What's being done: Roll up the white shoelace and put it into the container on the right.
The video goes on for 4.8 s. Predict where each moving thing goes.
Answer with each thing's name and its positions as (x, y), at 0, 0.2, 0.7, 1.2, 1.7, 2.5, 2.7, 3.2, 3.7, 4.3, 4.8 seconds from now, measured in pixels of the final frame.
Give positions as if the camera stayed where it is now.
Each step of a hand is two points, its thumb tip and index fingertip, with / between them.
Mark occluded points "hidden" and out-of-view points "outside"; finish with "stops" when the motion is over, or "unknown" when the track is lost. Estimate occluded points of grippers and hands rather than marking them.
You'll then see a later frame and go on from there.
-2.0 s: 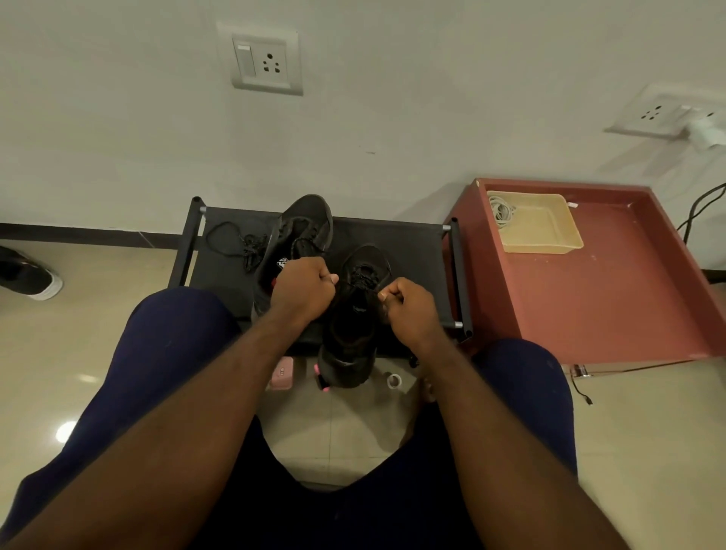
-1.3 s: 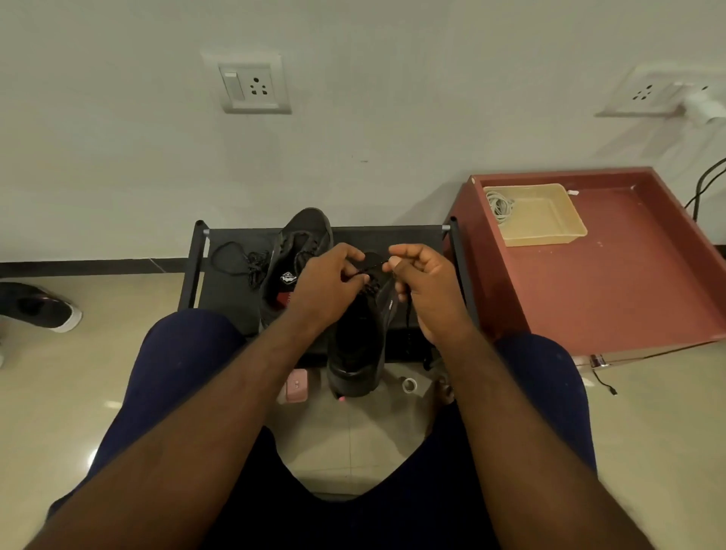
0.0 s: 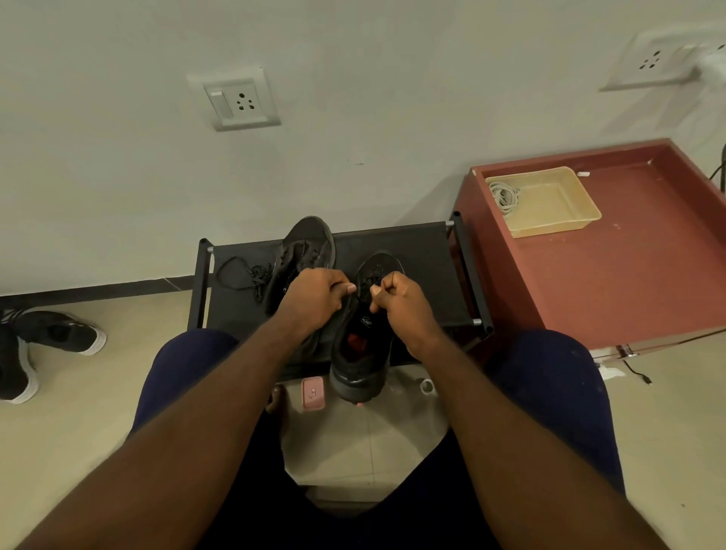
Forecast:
black sneaker: (364, 329) (363, 327) (378, 332) (378, 335) (379, 333) (379, 331) stops
black sneaker lace: (365, 286) (364, 280) (368, 285) (372, 284) (375, 292) (379, 297) (379, 297) (370, 282) (364, 295) (370, 302) (370, 296)
left hand: (350, 283)/(347, 292) (355, 278)/(354, 283) (361, 288)/(369, 292) (367, 295)/(379, 300) (376, 298)/(382, 294) (384, 310)/(366, 287) (376, 299)/(370, 303) (348, 271)/(345, 280) (316, 287)/(311, 286) (360, 322)/(349, 320) (356, 326)/(358, 318)
right hand: (374, 288)/(376, 298) (374, 288)/(381, 295) (374, 287)/(379, 291) (375, 294)/(381, 296) (381, 284)/(382, 285) (384, 291)/(381, 300) (383, 292)/(379, 298) (378, 286)/(381, 297) (393, 302)/(400, 316) (411, 293)/(412, 289) (394, 329)/(396, 313)

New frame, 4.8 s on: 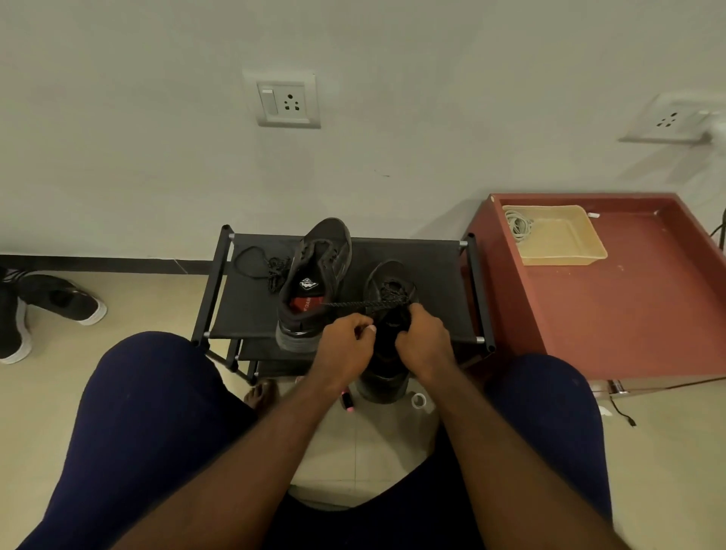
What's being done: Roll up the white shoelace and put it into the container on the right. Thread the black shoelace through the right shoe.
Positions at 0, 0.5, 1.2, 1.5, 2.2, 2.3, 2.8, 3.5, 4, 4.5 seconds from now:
black sneaker: (387, 329) (432, 278) stops
black sneaker: (313, 284) (313, 284) (320, 276) (316, 279) (328, 291) (330, 295) (333, 305) stops
long black shoelace: (265, 265) (265, 265) (265, 265) (265, 265) (269, 268) (272, 272) (316, 289) (344, 308) (349, 274) (342, 261)
black sneaker lace: (386, 299) (432, 258) stops
left hand: (369, 325)/(371, 318) (367, 309)/(371, 304) (299, 286)/(306, 289) (292, 302)/(289, 311) (283, 288)/(279, 273) (280, 284)/(279, 280) (323, 294)/(324, 292) (300, 303)/(307, 305) (332, 250)/(338, 267) (342, 229)/(344, 231)
right hand: (404, 334)/(406, 319) (461, 285)/(453, 264) (327, 294)/(338, 277) (317, 298)/(330, 295) (351, 311)/(349, 290) (355, 316)/(352, 296) (341, 294)/(342, 278) (432, 307)/(426, 305) (389, 283)/(384, 286) (354, 300)/(351, 305)

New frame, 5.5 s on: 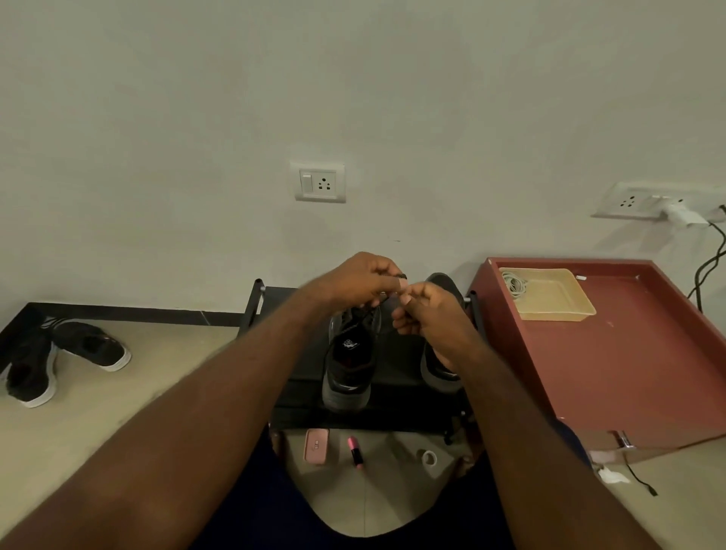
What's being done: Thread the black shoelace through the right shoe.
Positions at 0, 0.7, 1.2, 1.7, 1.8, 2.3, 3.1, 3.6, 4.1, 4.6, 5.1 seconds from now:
black sneaker: (352, 349) (352, 349) (352, 349) (353, 348) (351, 359) (353, 389) stops
long black shoelace: (391, 297) (460, 280) (409, 288) (404, 320) (401, 321) (398, 334) (393, 321) (395, 316) (393, 315) stops
left hand: (403, 283)/(399, 291) (316, 332)/(317, 346) (410, 243)/(411, 235) (335, 357)/(330, 356) (328, 364)/(326, 362) (328, 409)/(330, 392) (350, 382)/(357, 341) (350, 380)/(356, 340) (354, 384)/(357, 341) (353, 390)/(355, 345) (356, 392)/(355, 347)
right hand: (403, 297)/(396, 296) (487, 256)/(481, 260) (422, 272)/(421, 265) (391, 360)/(392, 353) (396, 355)/(396, 352) (370, 397)/(371, 388) (393, 348)/(385, 339) (378, 347)/(376, 348) (374, 344)/(372, 348) stops

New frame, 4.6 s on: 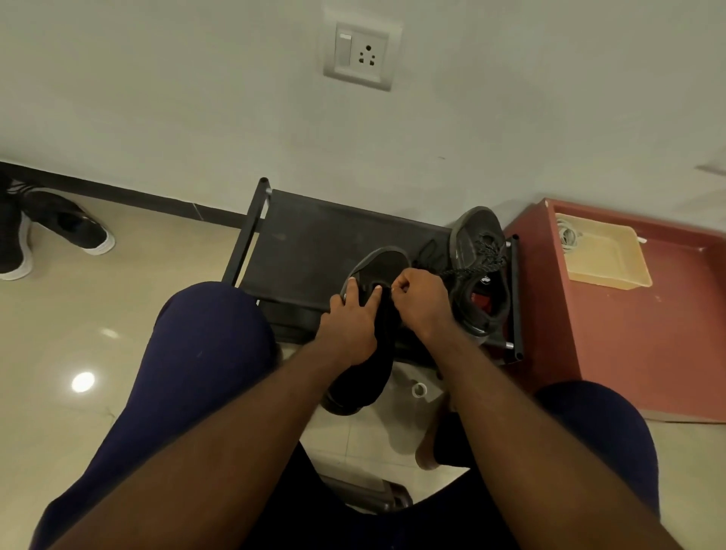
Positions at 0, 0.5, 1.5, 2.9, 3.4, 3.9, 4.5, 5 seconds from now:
left hand: (368, 331)/(376, 281) (370, 334)/(375, 282) (373, 331)/(375, 282) (368, 311)/(360, 293) (364, 310)/(359, 290) (354, 306)/(359, 290) (363, 310)/(360, 305) (372, 292)/(360, 284)
right hand: (399, 285)/(395, 292) (395, 284)/(391, 289) (396, 281)/(392, 288) (387, 280)/(385, 278) (385, 279)/(387, 275) (385, 277)/(388, 288) (368, 261)/(364, 269) (377, 281)/(386, 258)

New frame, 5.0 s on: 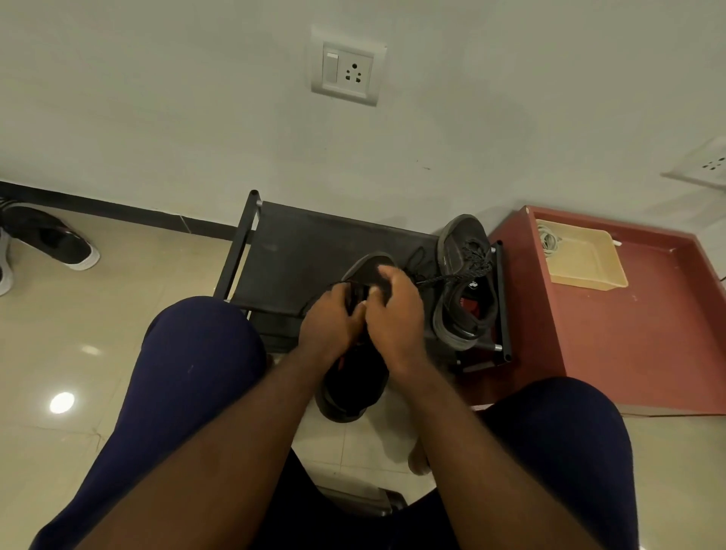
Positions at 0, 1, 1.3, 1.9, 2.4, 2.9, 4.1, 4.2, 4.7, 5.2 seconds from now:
black sneaker: (355, 339) (359, 336) (359, 336) (361, 335) (359, 322) stops
long black shoelace: (411, 269) (304, 236) (307, 273) (285, 226) (349, 273) (412, 231) (411, 224) (411, 225) (389, 241) (413, 231)
left hand: (364, 300)/(353, 292) (242, 204)/(257, 190) (295, 238)/(284, 256) (193, 180)/(213, 185) (360, 276)/(346, 273) (363, 289)/(353, 293) (362, 214)/(379, 226) (367, 212)/(381, 225) (360, 226)/(371, 243) (314, 231)/(329, 241)
right hand: (370, 289)/(378, 267) (373, 289)/(382, 271) (371, 289)/(381, 275) (369, 288)/(378, 277) (369, 273)/(380, 261) (457, 192)/(458, 205) (501, 243)/(502, 255) (526, 259)/(521, 268) (427, 248)/(418, 273) (561, 240)/(558, 258)

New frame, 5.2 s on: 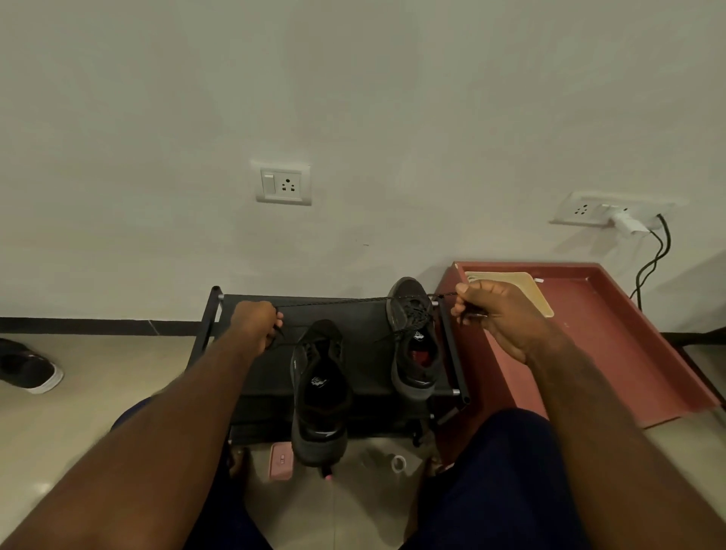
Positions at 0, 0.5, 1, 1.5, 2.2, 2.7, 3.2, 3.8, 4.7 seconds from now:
black sneaker: (321, 392) (321, 392) (321, 392) (321, 387) (319, 386) (312, 407) stops
long black shoelace: (346, 301) (314, 321) (346, 303) (308, 340) (292, 318) (344, 269) (333, 250) (338, 221) (316, 224)
left hand: (266, 314)/(280, 320) (283, 309)/(293, 319) (280, 312)/(285, 319) (304, 338)/(299, 342) (272, 306)/(275, 319) (281, 190)/(278, 190) (286, 123)/(266, 83) (319, 54)/(347, 82) (335, 76)/(358, 111)
right hand: (457, 289)/(457, 303) (465, 318)/(466, 314) (390, 299)/(385, 304) (319, 371)/(332, 358) (333, 365)/(342, 355) (373, 187)/(374, 174) (367, 126)/(358, 131) (389, 55)/(360, 93) (337, 32)/(333, 52)

